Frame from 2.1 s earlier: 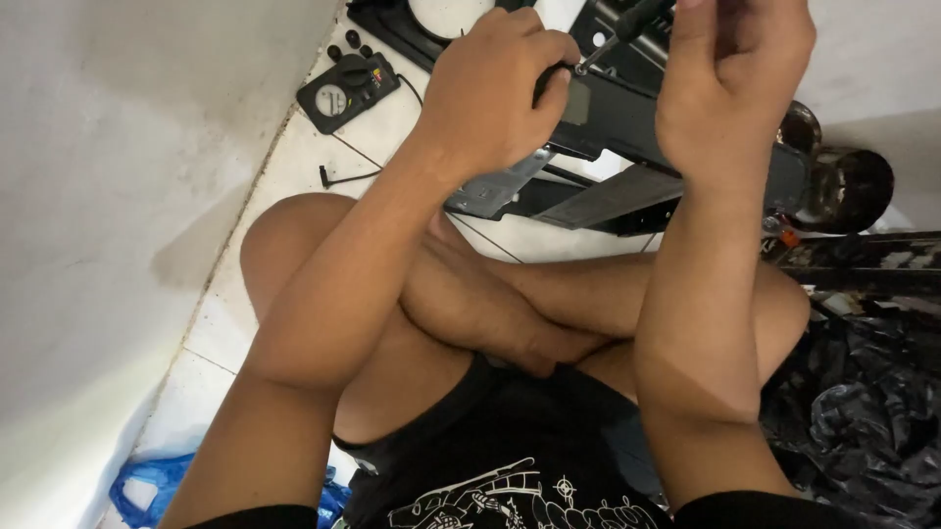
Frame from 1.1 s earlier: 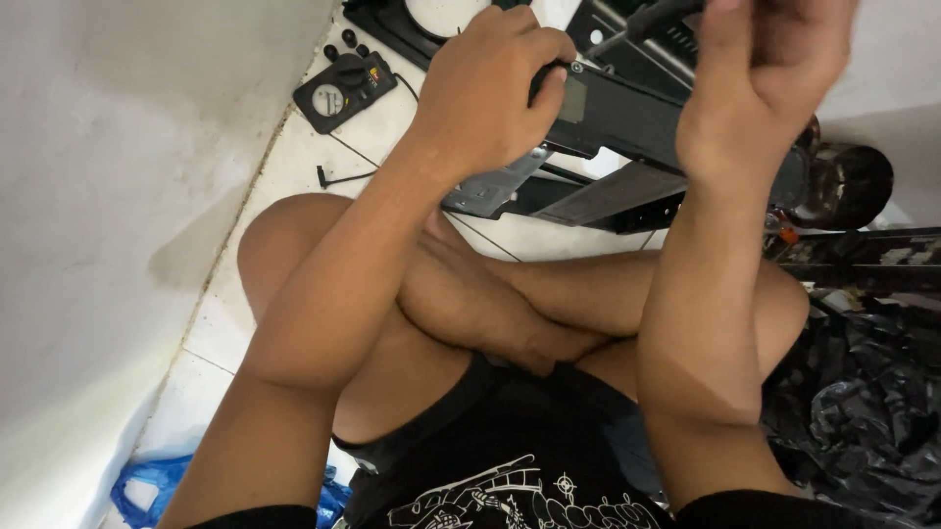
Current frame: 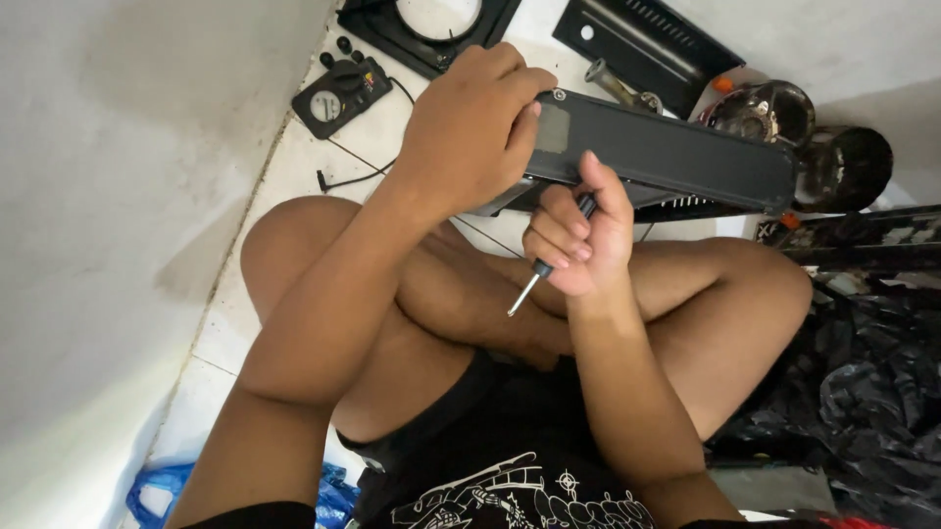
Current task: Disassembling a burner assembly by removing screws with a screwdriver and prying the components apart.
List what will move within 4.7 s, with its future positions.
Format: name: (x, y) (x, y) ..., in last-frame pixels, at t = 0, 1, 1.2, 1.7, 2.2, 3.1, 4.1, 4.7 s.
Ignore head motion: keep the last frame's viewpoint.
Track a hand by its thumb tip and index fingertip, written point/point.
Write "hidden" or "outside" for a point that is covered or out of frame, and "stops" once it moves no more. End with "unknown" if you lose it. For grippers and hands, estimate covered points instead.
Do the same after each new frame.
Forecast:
black-handled screwdriver: (556, 250) (568, 270) (563, 277) (557, 261) (567, 250) (563, 250) (690, 120) (619, 87)
dark grey stove body: (640, 150) (626, 169) (617, 168) (627, 164) (642, 162) (638, 161) (620, 152) (617, 143)
small silver screw: hidden (466, 221) (456, 220) (464, 216) (497, 254) (490, 243) (481, 211) (483, 211)
left hand: (525, 112)/(549, 87) (524, 123)/(546, 134) (516, 125)/(539, 136) (498, 122)/(538, 120) (531, 174)/(564, 167) (522, 165)/(558, 154) (529, 139)/(554, 127) (518, 137)/(551, 124)
right hand: (597, 156)/(593, 224) (603, 181)/(592, 260) (595, 180)/(584, 256) (586, 177)/(568, 213) (602, 178)/(586, 200) (594, 170)/(576, 191) (767, 103)/(789, 73) (637, 68)/(663, 30)

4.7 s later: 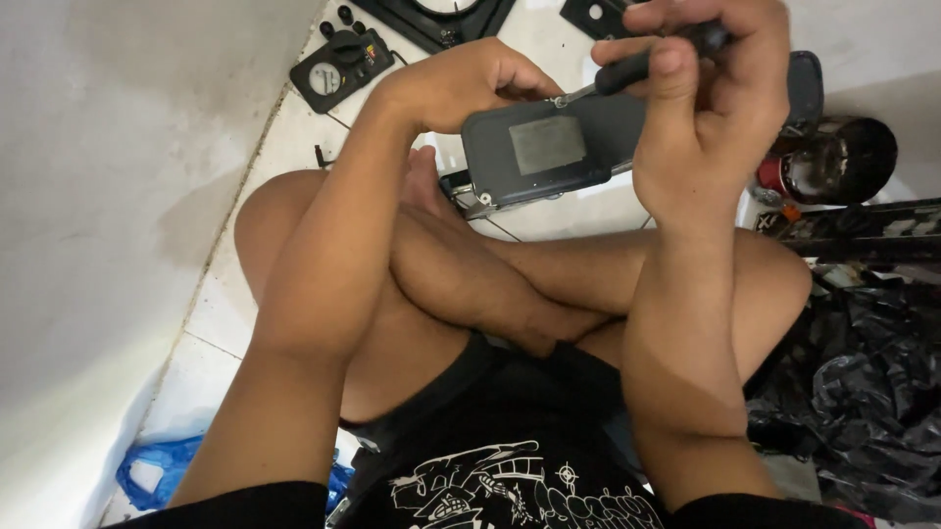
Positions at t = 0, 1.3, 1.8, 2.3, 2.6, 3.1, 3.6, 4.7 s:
black-handled screwdriver: (635, 68) (632, 73) (649, 95) (685, 111) (666, 119) (619, 163) (647, 167) (595, 184)
dark grey stove body: (623, 132) (626, 128) (619, 129) (628, 130) (634, 132) (646, 127) (639, 97) (679, 124)
small silver screw: (485, 198) (490, 196) (488, 185) (488, 193) (491, 200) (488, 201) (477, 139) hidden
grey metal valve bracket: hidden hidden hidden hidden hidden hidden (501, 179) (520, 210)
left hand: (523, 124)/(557, 112) (531, 123)/(553, 108) (525, 113)/(555, 96) (536, 115)/(559, 93) (531, 117)/(559, 97) (530, 119)/(557, 106) (522, 83)/(555, 56) (556, 195)/(590, 91)
right hand: (656, 48)/(683, 9) (657, 60)/outside (678, 78)/(708, 50) (719, 91)/(741, 73) (685, 116)/(696, 105) (621, 188)/(625, 188) (649, 186)/(676, 183) (599, 204)/(589, 174)

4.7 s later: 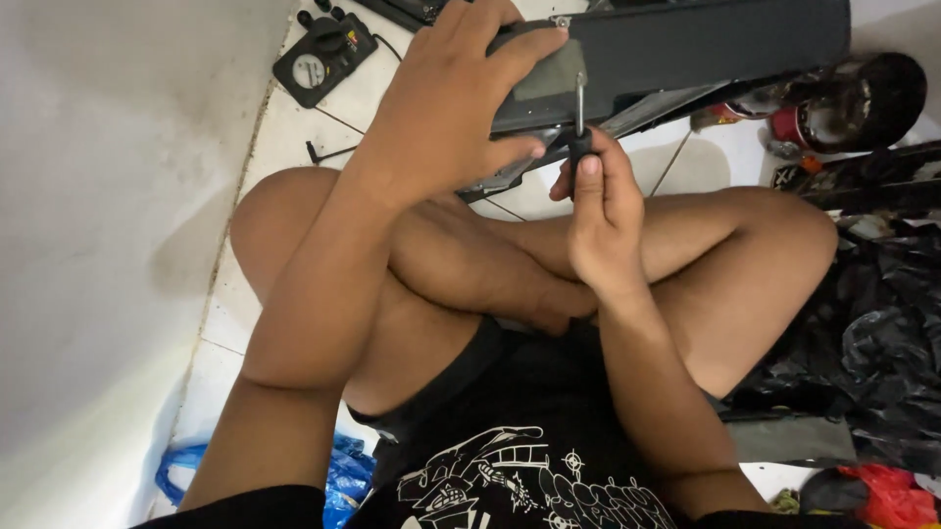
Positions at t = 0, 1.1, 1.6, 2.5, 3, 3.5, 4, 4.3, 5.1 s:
black-handled screwdriver: (581, 141) (585, 155) (579, 157) (586, 173) (584, 174) (591, 175) (584, 167) (585, 178) (581, 191)
dark grey stove body: (662, 62) (666, 41) (669, 35) (670, 31) (674, 30) (674, 27) (670, 25) (674, 26) (683, 42)
small silver screw: hidden (571, 84) (567, 82) (574, 87) (578, 91) (579, 92) (576, 92) (576, 93) (584, 112)
grey metal valve bracket: (500, 176) (506, 143) (507, 142) (522, 137) (517, 147) (517, 149) (514, 149) (515, 150) hidden
left hand: (538, 157)/(558, 36) (553, 103)/(578, 47) (555, 100)/(580, 48) (556, 105)/(587, 52) (557, 108)/(586, 53) (555, 110)/(586, 50) (557, 111)/(586, 50) (555, 112)/(586, 53) (563, 129)/(593, 73)
right hand: (587, 162)/(574, 132) (584, 166)/(583, 134) (577, 171)/(575, 138) (608, 149)/(574, 138) (613, 155)/(585, 130) (618, 154)/(607, 129) (585, 168)/(610, 130) (619, 154)/(599, 131) (608, 133)/(588, 119)

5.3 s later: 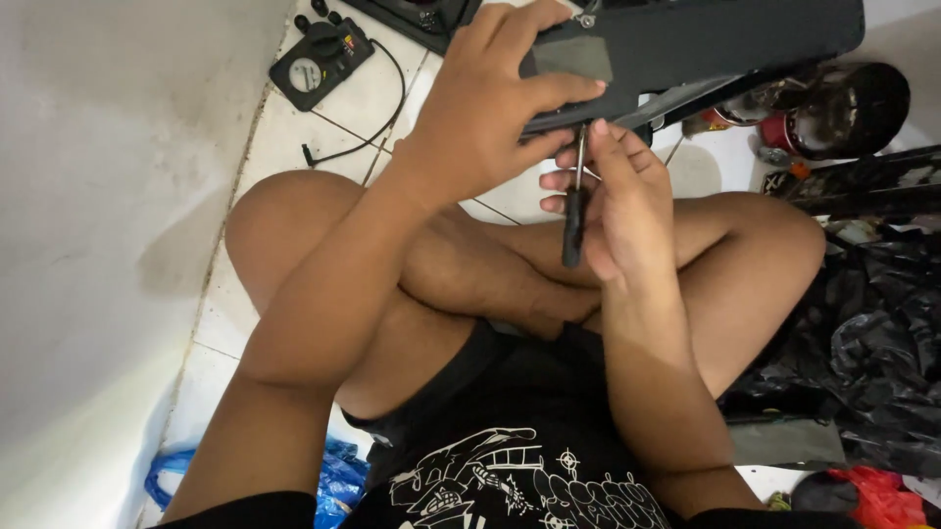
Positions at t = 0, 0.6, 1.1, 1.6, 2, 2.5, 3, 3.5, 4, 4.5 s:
black-handled screwdriver: (575, 198) (569, 215) (562, 225) (591, 190) (616, 159) (610, 156) (569, 179) (565, 197) hidden hidden
dark grey stove body: (682, 56) (694, 56) (693, 54) (693, 46) (684, 39) (687, 35) (685, 32) (684, 27) stops
small silver screw: (585, 125) hidden hidden hidden (602, 105) (599, 102) hidden hidden hidden (603, 88)
left hand: (566, 140)/(595, 86) (579, 136)/(604, 84) (576, 136)/(606, 90) (582, 127)/(596, 64) (565, 128)/(588, 55) (566, 125)/(589, 50) (566, 120)/(587, 45) (562, 117)/(586, 42) (562, 115)/(584, 41) (546, 113)/(580, 28)
right hand: (605, 130)/(583, 135) (597, 131)/(588, 138) (610, 133)/(598, 143) (604, 120)/(608, 121) (598, 115)/(610, 109) (605, 109)/(607, 102) (600, 105)/(606, 104) (617, 93)/(594, 106) (595, 100)/(594, 103) (595, 96)/(602, 95)

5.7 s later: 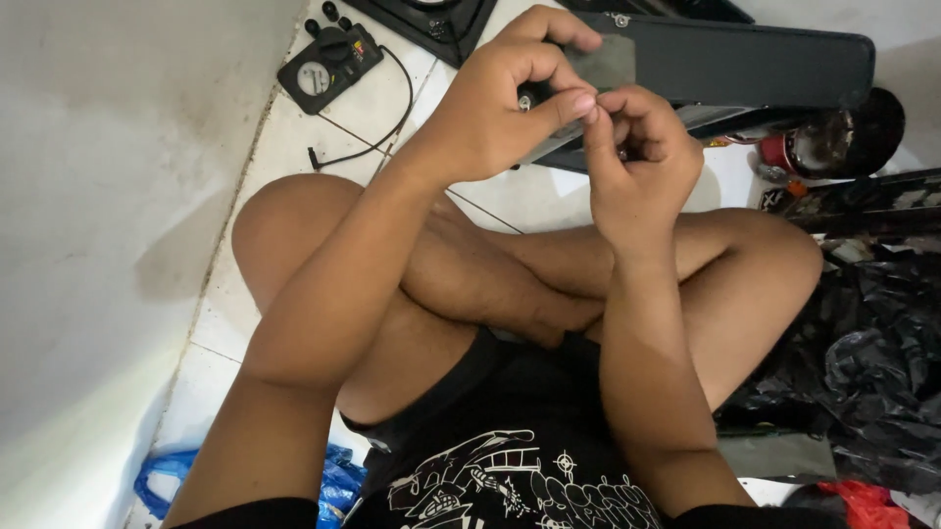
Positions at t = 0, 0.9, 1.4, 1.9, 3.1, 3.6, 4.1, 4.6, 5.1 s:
black-handled screwdriver: hidden hidden hidden hidden (563, 192) (565, 191) (578, 159) (576, 167) (601, 153)
dark grey stove body: (694, 71) (689, 67) (688, 63) (691, 60) (704, 60) (704, 60) (708, 61) (710, 56) (714, 62)
small silver screw: (523, 103) (523, 103) (523, 103) (523, 103) (558, 96) (562, 97) (563, 101) (573, 107) (570, 111)
grey metal valve bracket: (551, 143) (519, 137) (518, 135) (523, 133) (525, 140) (525, 140) (527, 137) (534, 141) (529, 152)
left hand: (582, 104)/(578, 110) outside outside/(427, 3) outside/(511, 29) (563, 58)/(561, 55) (562, 56)/(551, 59) (566, 58)/(557, 59) (577, 70)/(550, 81) (578, 79)/(553, 86)
right hand: (590, 111)/(602, 103) (575, 115)/(595, 90) (572, 116)/(593, 91) (578, 113)/(595, 88) (563, 166)/(544, 127) (573, 161)/(545, 127) (580, 126)/(567, 124) (587, 116)/(571, 132) (571, 127)/(575, 133)

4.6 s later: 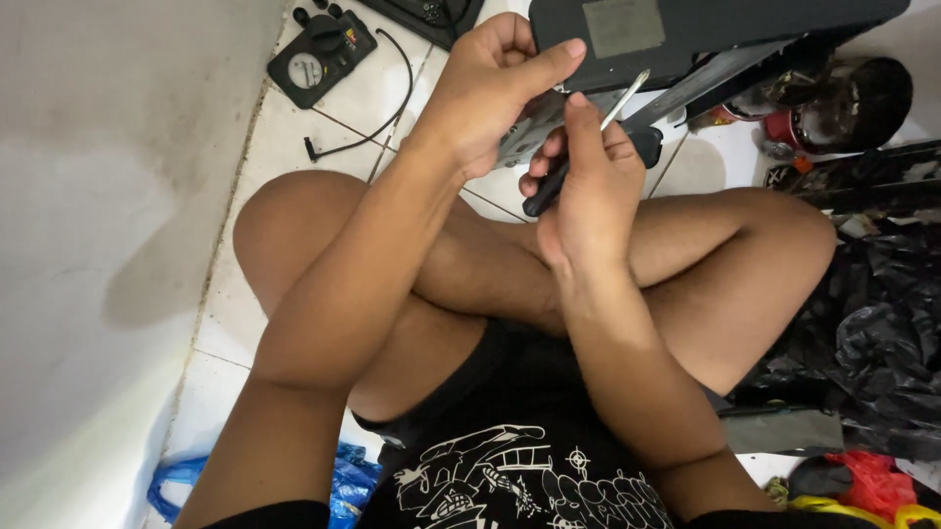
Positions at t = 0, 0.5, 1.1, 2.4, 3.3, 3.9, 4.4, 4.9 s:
black-handled screwdriver: (573, 154) (599, 138) (590, 145) (631, 142) (626, 138) (579, 185) (581, 152) (575, 178)
dark grey stove body: (706, 32) (711, 38) (712, 40) (706, 54) (706, 47) (707, 50) (705, 42) (688, 37)
small silver screw: (568, 93) (565, 97) (564, 103) (603, 99) (590, 90) hidden hidden hidden
grey metal valve bracket: (529, 129) (525, 141) (522, 147) (535, 143) (540, 148) (559, 140) (567, 138) (576, 123)
left hand: (570, 54)/(543, 67) (572, 63)/(546, 72) (582, 73)/(561, 69) (565, 69)/(546, 42) (579, 95)/(570, 103) (575, 83)/(579, 83) (582, 86)/(588, 85) (569, 52)/(576, 54)
right hand: (583, 101)/(567, 118) (566, 113)/(571, 119) (563, 117)/(579, 119) (596, 113)/(609, 103) (579, 104)/(592, 97) (515, 158)/(653, 127) (525, 133)/(626, 105) (521, 156)/(622, 126)

